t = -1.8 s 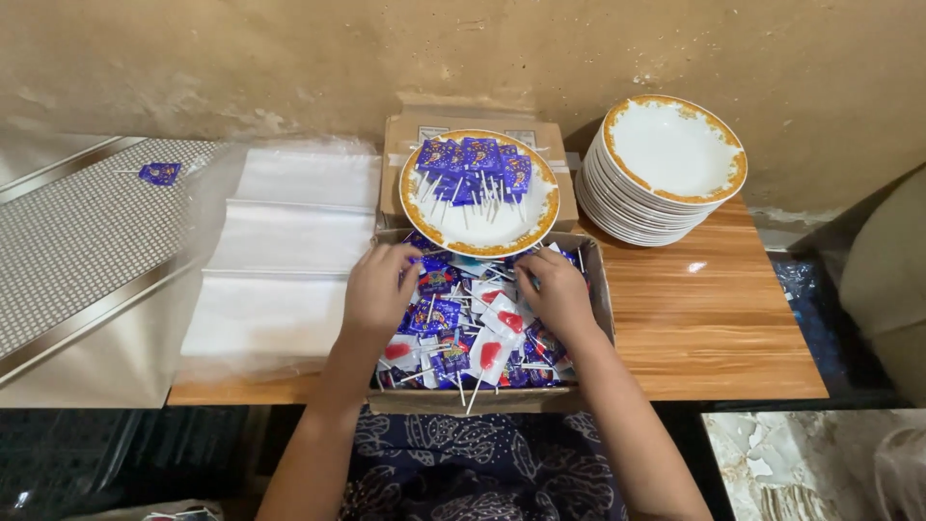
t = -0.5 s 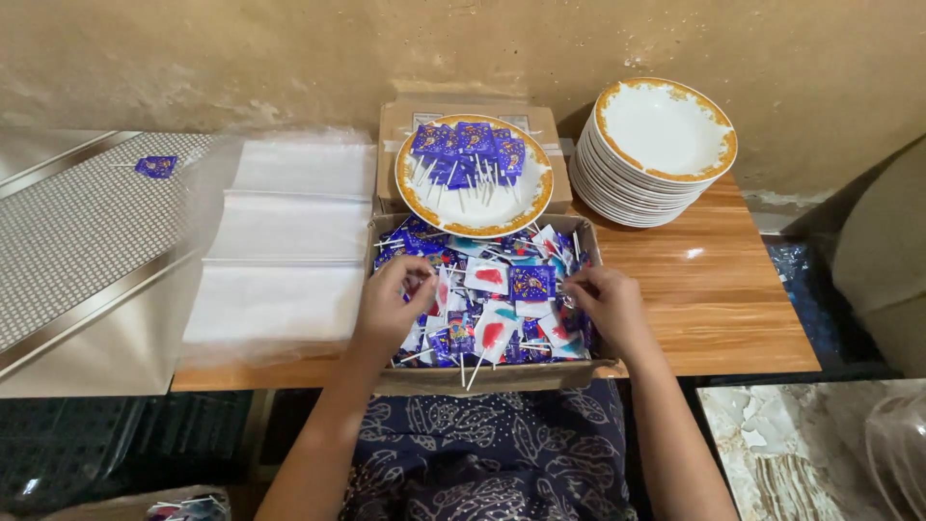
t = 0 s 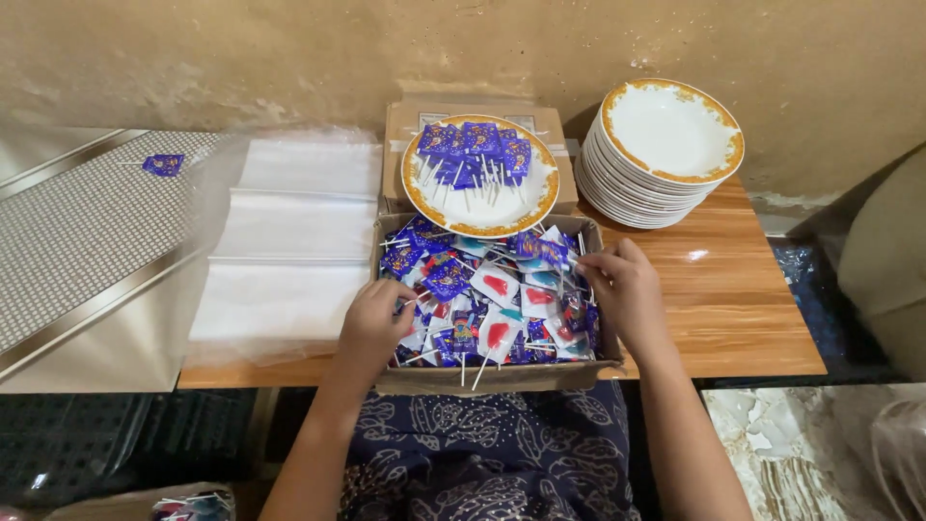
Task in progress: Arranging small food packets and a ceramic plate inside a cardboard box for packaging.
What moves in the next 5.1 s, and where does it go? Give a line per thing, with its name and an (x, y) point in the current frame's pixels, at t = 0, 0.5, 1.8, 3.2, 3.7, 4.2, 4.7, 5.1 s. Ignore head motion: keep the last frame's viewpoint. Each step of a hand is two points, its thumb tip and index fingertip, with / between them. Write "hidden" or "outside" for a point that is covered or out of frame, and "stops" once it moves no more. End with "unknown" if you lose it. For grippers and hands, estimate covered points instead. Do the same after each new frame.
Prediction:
purple-wrapped lollipop: (543, 249) (499, 198) (512, 152) (516, 138) stops
purple-wrapped lollipop: (446, 279) (452, 281) (449, 275) (455, 170) (468, 163) (458, 159) (455, 166) (455, 166)
left hand: (413, 302)/(414, 298) (418, 303)/(418, 303) (416, 305)/(417, 303) (426, 198)/(426, 196) (439, 190)/(441, 189) (440, 169)/(434, 156) (457, 199)/(448, 194) (454, 285)/(457, 276)
right hand: (580, 267)/(580, 263) (534, 210)/(535, 208) (525, 174)/(533, 171) (510, 200)/(514, 200) (525, 200)/(522, 194) (531, 191)/(531, 188) (529, 187)/(529, 186) (529, 220)/(528, 216)

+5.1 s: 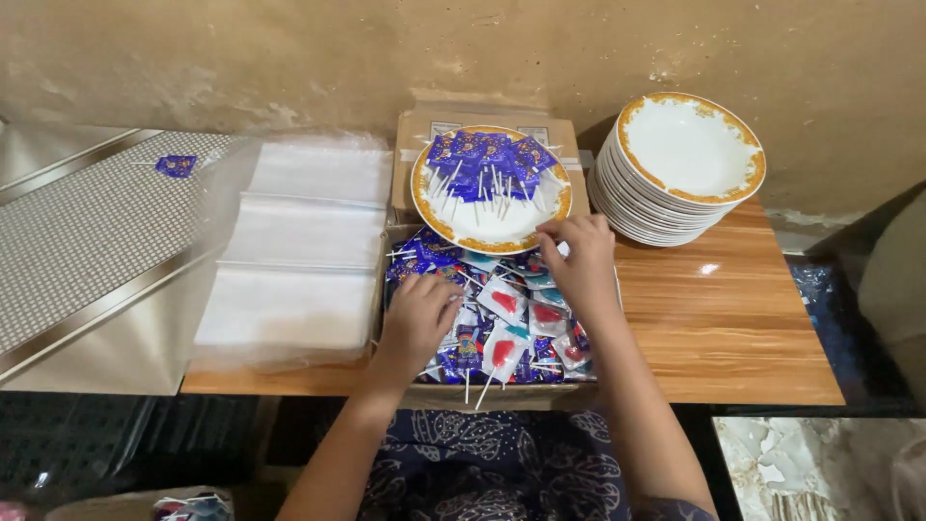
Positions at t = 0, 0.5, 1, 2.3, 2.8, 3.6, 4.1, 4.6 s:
purple-wrapped lollipop: hidden hidden (554, 275) (523, 228) (511, 211) (514, 211) stops
purple-wrapped red lollipop: hidden hidden (425, 273) (427, 277) (436, 271) (470, 229) (497, 213) (500, 212)
left hand: (461, 302)/(464, 293) (501, 316)/(511, 301) (429, 286)/(407, 254) (423, 285)/(430, 270) (427, 285)/(422, 275) (453, 242)/(465, 236) (481, 216)/(492, 214) (481, 212)/(489, 215)
right hand: (540, 238)/(539, 234) (537, 324)/(539, 306) (578, 301)/(557, 264) (537, 238)/(530, 230) (514, 227)/(517, 221) stops

